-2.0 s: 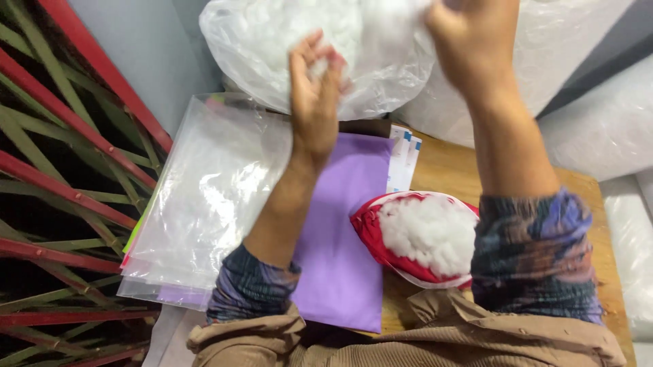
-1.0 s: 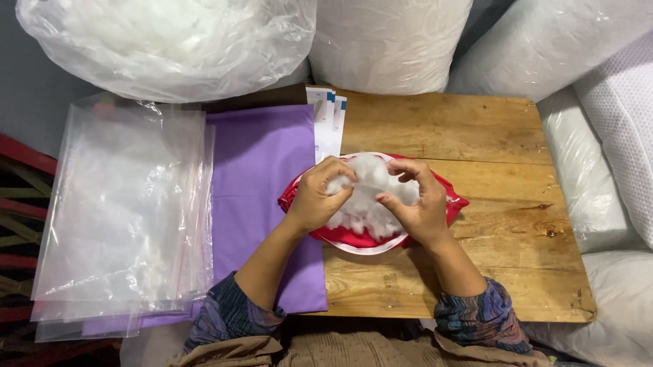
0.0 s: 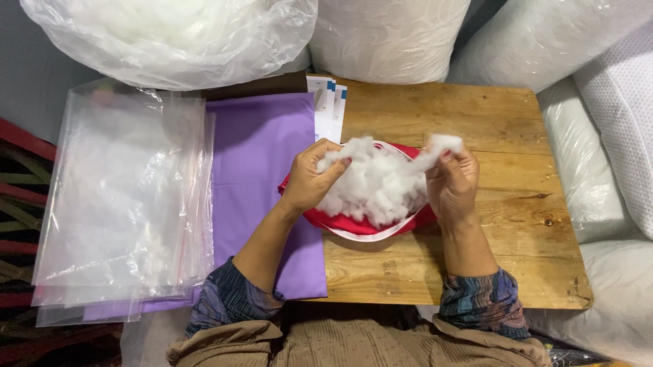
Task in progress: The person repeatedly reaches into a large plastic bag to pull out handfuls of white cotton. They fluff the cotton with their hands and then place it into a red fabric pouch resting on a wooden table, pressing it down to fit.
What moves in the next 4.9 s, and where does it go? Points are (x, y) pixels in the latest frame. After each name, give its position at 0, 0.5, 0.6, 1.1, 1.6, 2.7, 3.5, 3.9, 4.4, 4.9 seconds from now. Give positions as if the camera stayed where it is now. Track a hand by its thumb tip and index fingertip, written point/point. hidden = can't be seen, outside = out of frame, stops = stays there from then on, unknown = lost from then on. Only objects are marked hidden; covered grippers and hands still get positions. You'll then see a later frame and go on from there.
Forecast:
handful of white cotton: (380, 168) (367, 177) (367, 179) (393, 170) (377, 170) (362, 176) (358, 172) (369, 169) (361, 178) (375, 170)
left hand: (348, 161)/(348, 156) (362, 191)/(367, 177) (371, 202)/(367, 176) (362, 184)/(356, 183) (323, 144)/(320, 145) (354, 178)/(351, 167) (354, 174)/(351, 158) (350, 171)/(341, 145) (357, 185)/(361, 174) (351, 162)/(350, 154)
right hand: (443, 151)/(437, 150) (369, 181)/(379, 182) (371, 180)/(383, 180) (425, 156)/(444, 141) (448, 163)/(454, 141) (379, 172)/(380, 160) (371, 179)/(372, 174) (414, 162)/(420, 158) (364, 187)/(367, 174) (429, 162)/(428, 164)

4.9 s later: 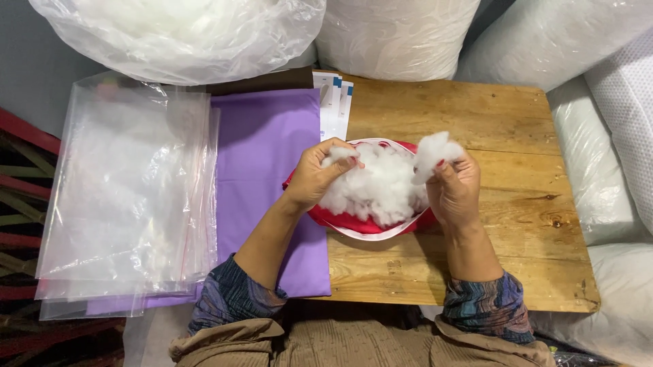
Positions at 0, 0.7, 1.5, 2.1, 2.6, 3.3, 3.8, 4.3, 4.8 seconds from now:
handful of white cotton: (382, 168) (384, 170) (356, 178) (353, 182) (386, 174) (377, 178) (371, 185) (387, 176) (356, 190)
left hand: (357, 159)/(356, 152) (365, 186)/(366, 155) (347, 177)/(354, 139) (361, 175)/(359, 143) (351, 174)/(357, 141) (356, 165)/(355, 150) (364, 169)/(358, 158) (346, 178)/(357, 136) (341, 193)/(355, 133)
right hand: (436, 160)/(435, 162) (404, 172)/(414, 170) (373, 189)/(372, 182) (362, 201)/(363, 195) (423, 174)/(433, 153) (398, 180)/(401, 166) (382, 197)/(381, 182) (428, 182)/(428, 152) (368, 200)/(362, 166)

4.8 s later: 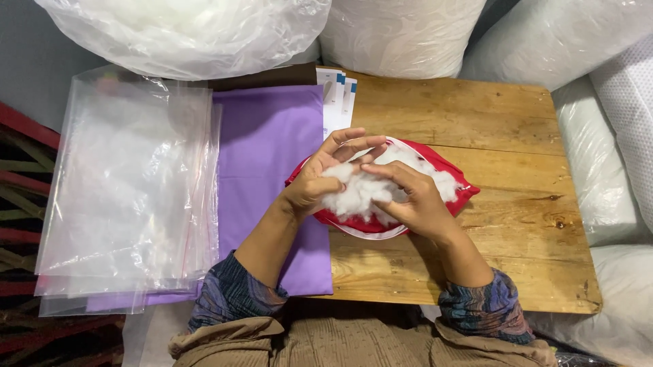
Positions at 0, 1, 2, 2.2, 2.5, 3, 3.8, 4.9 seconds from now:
handful of white cotton: (359, 188) (397, 173) (386, 175) (379, 174) (382, 170) (376, 166) (383, 166) (382, 169)
left hand: (345, 191)/(359, 130) (366, 178)/(372, 147) (378, 189)/(378, 159) (385, 200)/(383, 165) (374, 179)/(372, 173) (369, 173)/(365, 158) (360, 167)/(361, 147) (361, 167)/(362, 147)
right hand: (371, 198)/(366, 164) (417, 173)/(415, 164) (396, 172)/(411, 166) (387, 178)/(398, 174) (402, 164)/(410, 167) (388, 177)/(400, 158) (432, 150)/(436, 152) (436, 154)/(444, 135)

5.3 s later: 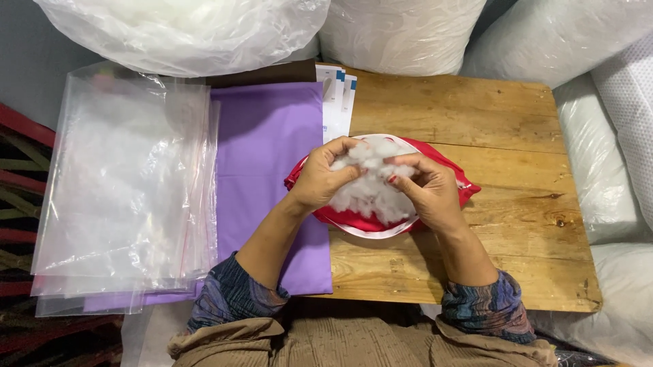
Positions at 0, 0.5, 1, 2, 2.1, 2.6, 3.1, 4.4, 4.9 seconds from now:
handful of white cotton: (372, 169) (385, 167) (369, 173) (380, 169) (376, 172) (389, 168) (358, 173) (365, 176) (363, 171)
left hand: (366, 169)/(367, 149) (359, 160)/(360, 145) (369, 175)/(371, 165) (360, 150)/(370, 146) (370, 166)/(372, 147) (360, 166)/(363, 151) (361, 163)/(358, 136) (348, 175)/(346, 161) (333, 144)/(336, 147)
right hand: (390, 177)/(394, 157) (455, 156)/(446, 155) (382, 183)/(374, 183) (407, 170)/(418, 167) (395, 171)/(406, 166) (439, 160)/(450, 156) (376, 187)/(376, 164) (373, 188)/(374, 162) (335, 204)/(335, 176)

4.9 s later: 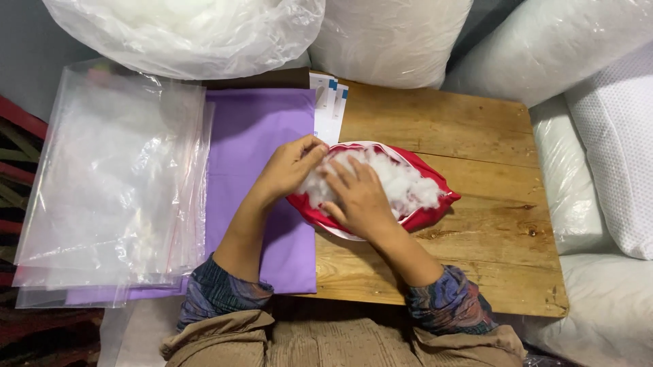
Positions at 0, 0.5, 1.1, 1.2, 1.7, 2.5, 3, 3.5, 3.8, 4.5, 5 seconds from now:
handful of white cotton: (352, 175) (371, 178) (370, 181) (368, 180) (320, 170) (360, 175) (368, 175) (374, 173) (365, 177) (364, 177) (372, 175)
left hand: (324, 148)/(327, 151) (354, 168)/(354, 157) (355, 197)/(360, 190) (354, 182)/(359, 171) (310, 136)/(322, 127) (345, 180)/(356, 144) (351, 173)/(357, 155) (346, 161)/(346, 143) (362, 186)/(363, 151) (351, 181)/(359, 145) (350, 183)/(360, 143)
right hand: (324, 206)/(325, 178) (380, 206)/(382, 177) (389, 205)/(386, 189) (396, 205)/(389, 181) (336, 194)/(333, 179) (381, 171)/(384, 163) (392, 166)/(393, 162) (435, 163)/(434, 164) (376, 178)/(382, 175) (379, 188)/(384, 183) (396, 177)/(406, 176)

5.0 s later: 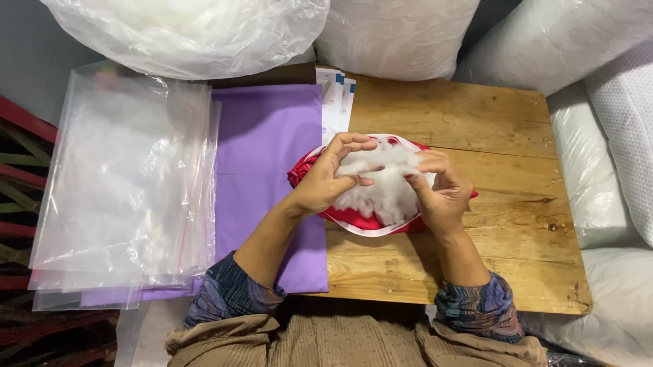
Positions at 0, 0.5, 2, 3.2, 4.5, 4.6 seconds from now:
handful of white cotton: (382, 171) (370, 184) (388, 173) (383, 176) (382, 176) (371, 178)
left hand: (359, 180)/(368, 139) (354, 191)/(372, 137) (359, 169)/(362, 151) (358, 177)/(368, 158) (374, 186)/(376, 146) (366, 197)/(371, 159)
right hand: (406, 172)/(417, 171) (375, 198)/(378, 158) (450, 160)/(460, 159) (408, 171)/(404, 162) (392, 173)/(398, 143) (370, 188)/(376, 154)

